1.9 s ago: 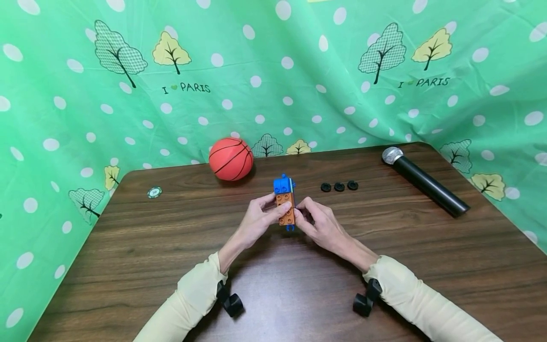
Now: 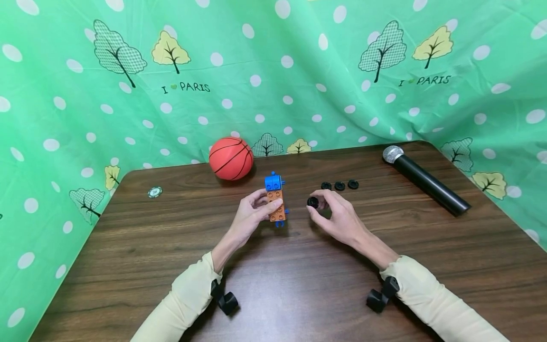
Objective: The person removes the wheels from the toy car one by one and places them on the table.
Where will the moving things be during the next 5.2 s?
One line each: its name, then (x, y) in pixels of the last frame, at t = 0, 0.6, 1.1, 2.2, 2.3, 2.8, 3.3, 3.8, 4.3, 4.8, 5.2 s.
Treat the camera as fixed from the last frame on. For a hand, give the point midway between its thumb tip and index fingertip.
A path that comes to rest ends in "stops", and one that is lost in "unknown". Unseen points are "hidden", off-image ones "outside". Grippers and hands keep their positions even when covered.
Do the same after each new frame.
orange and blue toy block car: (275, 199) (275, 201) (274, 201) (273, 201) (273, 201) (274, 201) (274, 202) (275, 204) (283, 216) (288, 224) (292, 221)
small black toy wheel: (313, 202) (329, 198) (349, 191) (369, 183) (369, 183) stops
left hand: (286, 197) (285, 198) (284, 199) (284, 199) (284, 200) (284, 200) (285, 201) (285, 201) (294, 213) (298, 219) (281, 221)
right hand: (320, 203) (338, 198) (357, 192) (377, 181) (377, 182) (375, 182) (374, 182) (369, 182) (321, 207) (315, 223) (321, 222)

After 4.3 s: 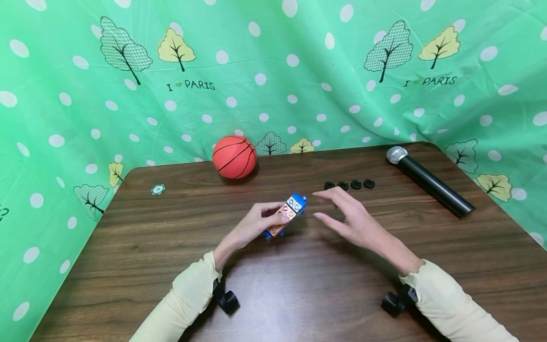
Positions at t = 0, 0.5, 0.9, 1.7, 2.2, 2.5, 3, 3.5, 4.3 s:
orange and blue toy block car: (286, 215) (291, 223) (296, 221) (287, 220) (283, 209) (281, 205) (279, 201) stops
left hand: (297, 212) (301, 218) (285, 220) (276, 224) (274, 212) (273, 207) (271, 203) stops
right hand: (325, 207) (319, 223) (325, 221) (315, 221) (309, 209) (306, 204) (304, 200) stops

